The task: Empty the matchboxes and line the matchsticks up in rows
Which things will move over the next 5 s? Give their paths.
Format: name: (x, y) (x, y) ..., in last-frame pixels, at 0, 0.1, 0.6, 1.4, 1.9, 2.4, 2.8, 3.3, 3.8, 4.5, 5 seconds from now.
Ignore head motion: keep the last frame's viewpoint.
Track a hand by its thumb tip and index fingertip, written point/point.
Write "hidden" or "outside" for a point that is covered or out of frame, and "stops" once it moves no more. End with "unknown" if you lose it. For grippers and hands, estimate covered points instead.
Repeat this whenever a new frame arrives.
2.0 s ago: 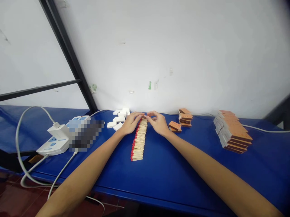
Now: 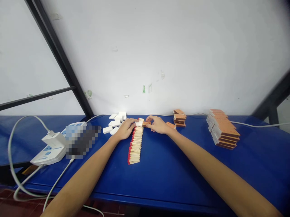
orange matchbox sleeve: (146, 124) (146, 124) (149, 111) (183, 109) (177, 110) (181, 110) stops
white matchbox tray: (139, 124) (139, 124) (140, 123) (132, 115) (129, 115) (123, 117) hidden hidden hidden hidden hidden
orange matchbox sleeve: (171, 125) (171, 125) (171, 125) (171, 125) (171, 125) (169, 125) (160, 124) (151, 116) (140, 114) (143, 115) (141, 117)
left hand: (136, 123)/(139, 121) (136, 123)/(140, 122) (136, 122)/(139, 121) (128, 116)/(131, 114) (124, 115)/(126, 115) (124, 119)/(121, 114) (132, 120)/(136, 119) (134, 116)/(136, 116) (136, 111)/(137, 116) (139, 115)/(141, 114) (138, 118)/(141, 116)
right hand: (145, 126)/(146, 123) (145, 126)/(147, 122) (149, 110)/(151, 109) (185, 110)/(185, 110) (176, 113)/(176, 111) (168, 127)/(169, 122) (161, 127)/(157, 119) (153, 120)/(149, 117) (143, 117)/(138, 114) (145, 117)/(142, 115) (143, 117)/(142, 117)

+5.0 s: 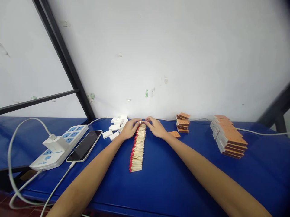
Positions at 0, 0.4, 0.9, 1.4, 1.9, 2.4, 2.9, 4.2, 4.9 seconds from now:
orange matchbox sleeve: (144, 122) (144, 123) (145, 124) (146, 125) (148, 125) (150, 121) (181, 107) (186, 116) (186, 116)
white matchbox tray: (140, 122) (140, 123) (140, 124) (141, 124) (141, 125) (142, 124) (136, 115) hidden hidden
orange matchbox sleeve: (174, 134) (174, 134) (174, 134) (174, 134) (174, 134) (174, 134) (174, 134) (173, 135) (165, 138)
left hand: (140, 122)/(143, 121) (141, 122)/(143, 121) (139, 123)/(141, 122) (139, 124)/(141, 123) (139, 124)/(141, 123) (139, 124)/(140, 123) (132, 116)/(133, 114) (132, 121)/(135, 121) (130, 128)/(136, 130)
right hand: (146, 122)/(145, 122) (146, 124)/(145, 124) (147, 124)/(145, 124) (148, 125)/(146, 125) (149, 125)/(147, 125) (152, 122)/(150, 122) (183, 106)/(181, 107) (177, 138)/(170, 132) (169, 141)/(162, 134)

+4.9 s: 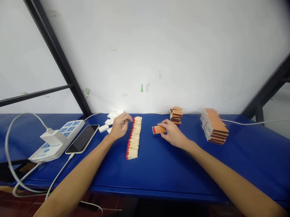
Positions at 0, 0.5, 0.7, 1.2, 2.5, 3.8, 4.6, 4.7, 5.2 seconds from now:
orange matchbox sleeve: (159, 130) (141, 124) (138, 124) (136, 131) (148, 132) (181, 133) (184, 119) stops
white matchbox tray: hidden hidden hidden (131, 130) (134, 135) (117, 117) (115, 120) (115, 120) hidden
stack of orange matchboxes: hidden hidden hidden hidden (217, 137) (217, 137) (217, 130) (218, 131) (189, 141)
left hand: (126, 121)/(132, 123) (136, 121)/(137, 125) (133, 121)/(135, 124) (132, 132)/(132, 130) (130, 140)/(127, 134) (120, 118)/(118, 115) (114, 112)/(109, 118) (114, 111)/(108, 117) (120, 115)/(114, 122)
right hand: (162, 132)/(156, 126) (144, 128)/(138, 121) (140, 126)/(138, 120) (139, 131)/(137, 131) (151, 134)/(147, 128) (182, 139)/(184, 137) (210, 129)/(215, 120) (212, 133)/(222, 122) (189, 146)/(188, 134)

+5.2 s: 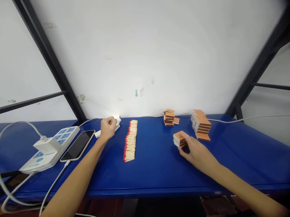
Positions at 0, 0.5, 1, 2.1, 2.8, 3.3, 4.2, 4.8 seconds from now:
stack of orange matchboxes: (180, 140) (164, 127) stops
orange matchbox sleeve: (203, 137) (203, 137) (201, 137) (132, 125) (132, 125) (138, 127) (178, 114) (177, 116)
white matchbox tray: hidden hidden hidden hidden (129, 126) (131, 127) (122, 119) (116, 121)
orange matchbox sleeve: (180, 136) (164, 124) stops
left hand: (116, 120)/(111, 126) (125, 124)/(121, 131) (126, 125)/(123, 131) (126, 121)/(130, 125) (129, 126)/(130, 125) (129, 129)/(130, 127) (121, 122)/(121, 119) (116, 125)/(115, 121)
right hand: (181, 145)/(180, 133) (164, 133)/(163, 123) (199, 144)/(197, 137) (136, 127)/(129, 124) (134, 127)/(134, 125) (140, 129)/(138, 126) (179, 115)/(180, 113) (177, 115)/(178, 115)

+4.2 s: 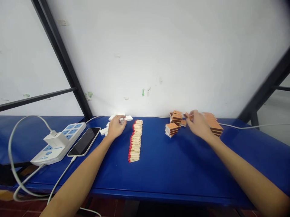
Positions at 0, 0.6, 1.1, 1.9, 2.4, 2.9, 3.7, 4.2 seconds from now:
orange matchbox sleeve: (187, 116) (185, 118) (187, 120) (191, 124) stops
white matchbox tray: (128, 118) (121, 120) hidden hidden hidden hidden hidden hidden
orange matchbox sleeve: (172, 126) (172, 126) (172, 126) (172, 126) (173, 126) (173, 126) (161, 127) (141, 125)
left hand: (126, 121)/(127, 118) (121, 124)/(121, 119) (127, 125)/(129, 125) (129, 129)/(131, 128) (129, 129)/(133, 124) (127, 129)/(132, 124) (129, 125)/(130, 122) (136, 122)/(140, 125)
right hand: (188, 117)/(189, 115) (185, 117)/(186, 117) (176, 122)/(173, 123) (173, 123)/(170, 123) (173, 123)/(170, 123) (173, 130)/(167, 123) (163, 131)/(157, 127) (145, 127)/(137, 120)

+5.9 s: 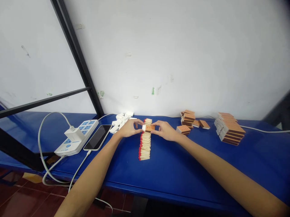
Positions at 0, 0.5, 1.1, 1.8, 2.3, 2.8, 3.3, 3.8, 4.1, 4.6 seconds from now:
orange matchbox sleeve: (150, 128) (153, 128) (158, 128) (198, 113) (198, 116) (198, 119) (201, 120) stops
white matchbox tray: (144, 127) (145, 128) (146, 128) (146, 123) (132, 120) hidden hidden hidden hidden hidden
left hand: (144, 130)/(145, 126) (144, 131)/(145, 126) (143, 130)/(144, 126) (142, 125)/(142, 122) (133, 122)/(132, 117) (144, 123)/(144, 119) (146, 128)/(148, 119) (146, 126)/(148, 120) (146, 125)/(147, 120) (143, 120)/(145, 118)
right hand: (151, 131)/(150, 127) (154, 132)/(153, 128) (159, 131)/(157, 128) (198, 116)/(199, 113) unknown

